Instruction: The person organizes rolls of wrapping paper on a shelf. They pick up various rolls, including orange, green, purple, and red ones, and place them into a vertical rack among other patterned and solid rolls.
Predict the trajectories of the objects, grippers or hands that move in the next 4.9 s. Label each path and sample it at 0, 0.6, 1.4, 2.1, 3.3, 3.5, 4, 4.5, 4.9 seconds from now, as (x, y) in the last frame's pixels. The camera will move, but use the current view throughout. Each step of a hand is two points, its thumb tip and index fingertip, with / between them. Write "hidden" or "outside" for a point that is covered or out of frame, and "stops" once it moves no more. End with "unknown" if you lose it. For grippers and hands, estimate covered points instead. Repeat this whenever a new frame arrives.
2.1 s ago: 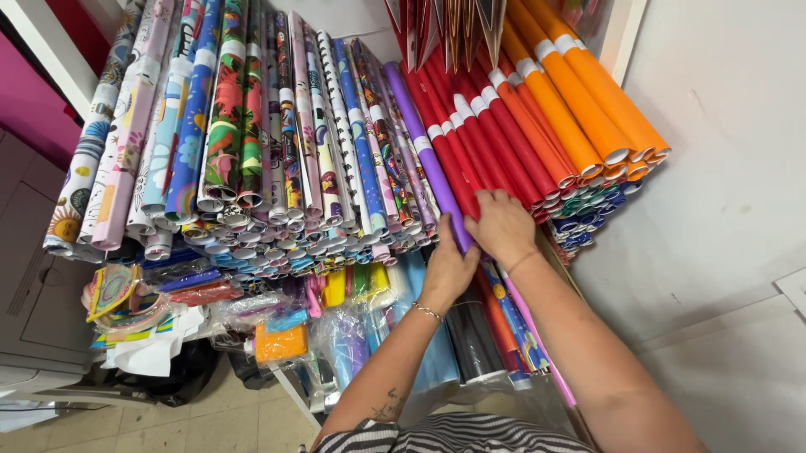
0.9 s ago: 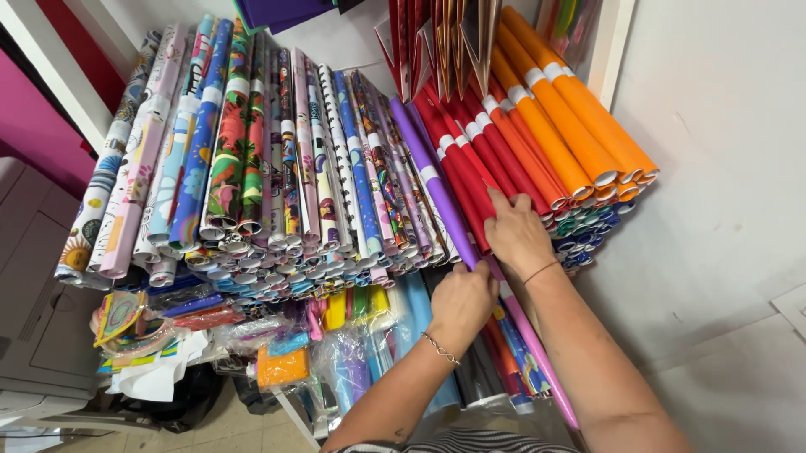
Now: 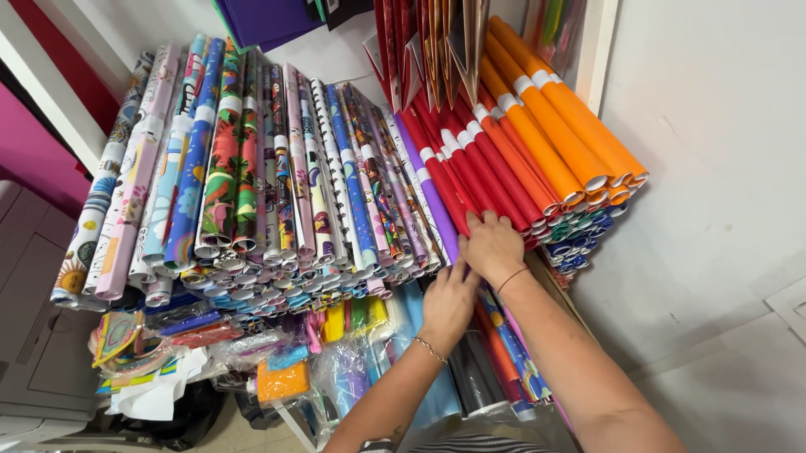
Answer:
left hand: (475, 286)/(478, 267) (461, 273)/(456, 237) (489, 391)/(488, 377) outside (460, 328)/(468, 317) (455, 286)/(461, 285) (449, 255)/(452, 266) (460, 249)/(463, 258) (447, 246)/(456, 254)
right hand: (460, 238)/(470, 215) (466, 246)/(462, 228) (490, 371)/(477, 357) outside (455, 365)/(454, 350) (460, 350)/(459, 336) (474, 322)/(472, 311) (470, 279)/(474, 259) (464, 261)/(460, 241)

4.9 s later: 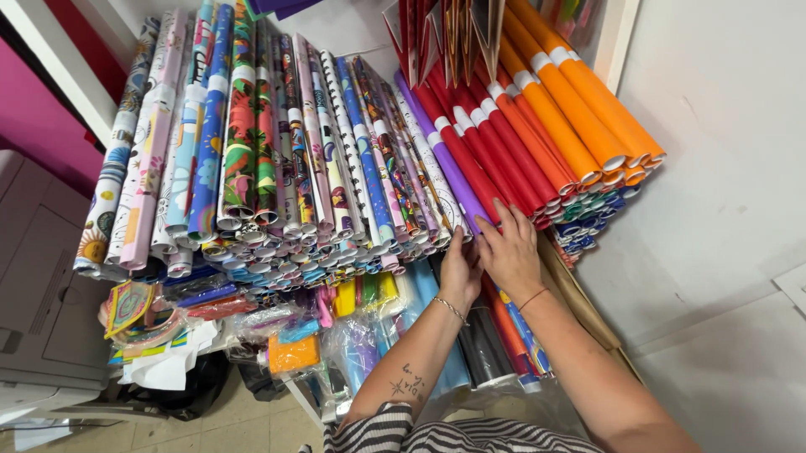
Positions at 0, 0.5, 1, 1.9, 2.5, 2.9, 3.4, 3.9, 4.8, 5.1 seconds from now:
violet paper roll with white band: (441, 151) (441, 151) (441, 151) (433, 150) (436, 158) (477, 233) outside outside outside hidden
red paper roll with white band: (453, 143) (453, 143) (453, 143) (445, 140) (447, 147) (496, 235) outside outside outside (651, 391)
left hand: (461, 222)/(468, 230) (466, 244)/(463, 246) (447, 244)/(439, 252) (478, 276)/(483, 273) (464, 217)/(483, 226) (524, 278)/(526, 279) outside outside outside (552, 441)/(556, 430)
right hand: (479, 236)/(475, 216) (469, 241)/(467, 224) (461, 247)/(449, 237) (467, 230)/(469, 201) (476, 238)/(472, 212) (551, 393)/(551, 365) outside outside outside outside

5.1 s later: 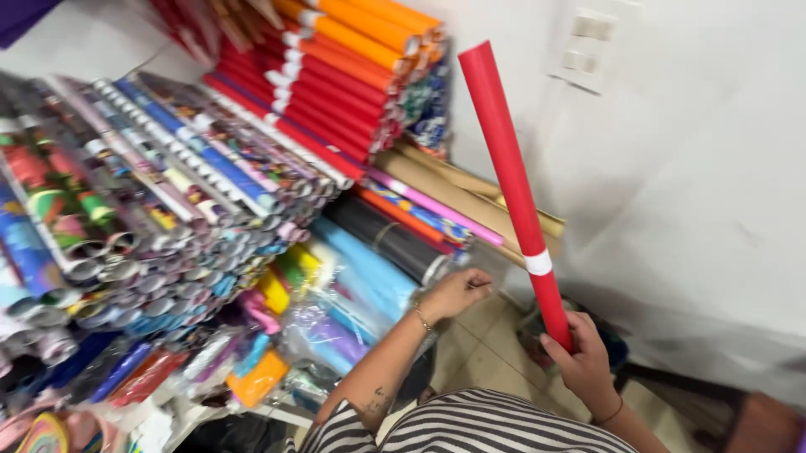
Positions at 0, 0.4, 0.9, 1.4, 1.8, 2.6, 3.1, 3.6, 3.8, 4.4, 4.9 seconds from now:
red paper roll with white band: (518, 198) (417, 165) (318, 117) (284, 119) stops
glossy orchid-purple paper roll: (287, 120) (287, 120) (287, 120) hidden hidden (305, 127) (308, 118) (315, 91) (304, 105) (454, 150) (743, 303)
left hand: (490, 288)/(490, 281) (362, 176)/(359, 155) (338, 178)/(332, 164) (366, 182)/(339, 155) (362, 210)/(357, 204) (332, 182)/(338, 181) (333, 165)/(339, 171) (326, 178)/(331, 191) (350, 190)/(363, 195) (512, 248)/(507, 231) (792, 396)/(761, 358)
right hand: (546, 339)/(555, 317) (459, 266)/(464, 242) (386, 171)/(372, 138) (370, 149)/(364, 138) (345, 170)/(351, 175) (349, 148)/(353, 163) (356, 149)/(358, 156) (370, 155)/(371, 136) (376, 165)/(374, 146) (515, 291)/(522, 261) outside

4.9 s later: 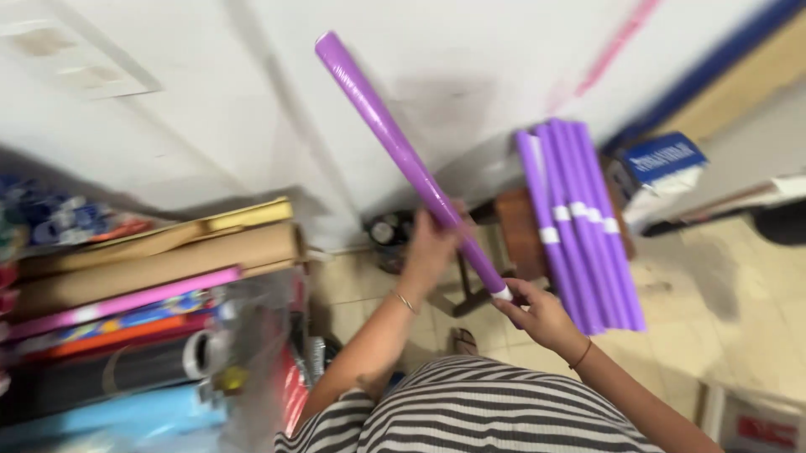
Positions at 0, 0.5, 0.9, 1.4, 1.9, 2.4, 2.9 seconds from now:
glossy orchid-purple paper roll: (416, 172) (554, 174) (538, 225) (488, 210) hidden hidden hidden
left hand: (473, 220)/(450, 203) (571, 203)/(561, 211) (535, 244)/(517, 238) (260, 294)/(263, 284) outside outside outside
right hand: (497, 304)/(499, 285) (551, 261)/(555, 253) (541, 243)/(539, 239) (362, 242)/(366, 222) (52, 354)/(43, 347) (19, 368)/(5, 369) unknown

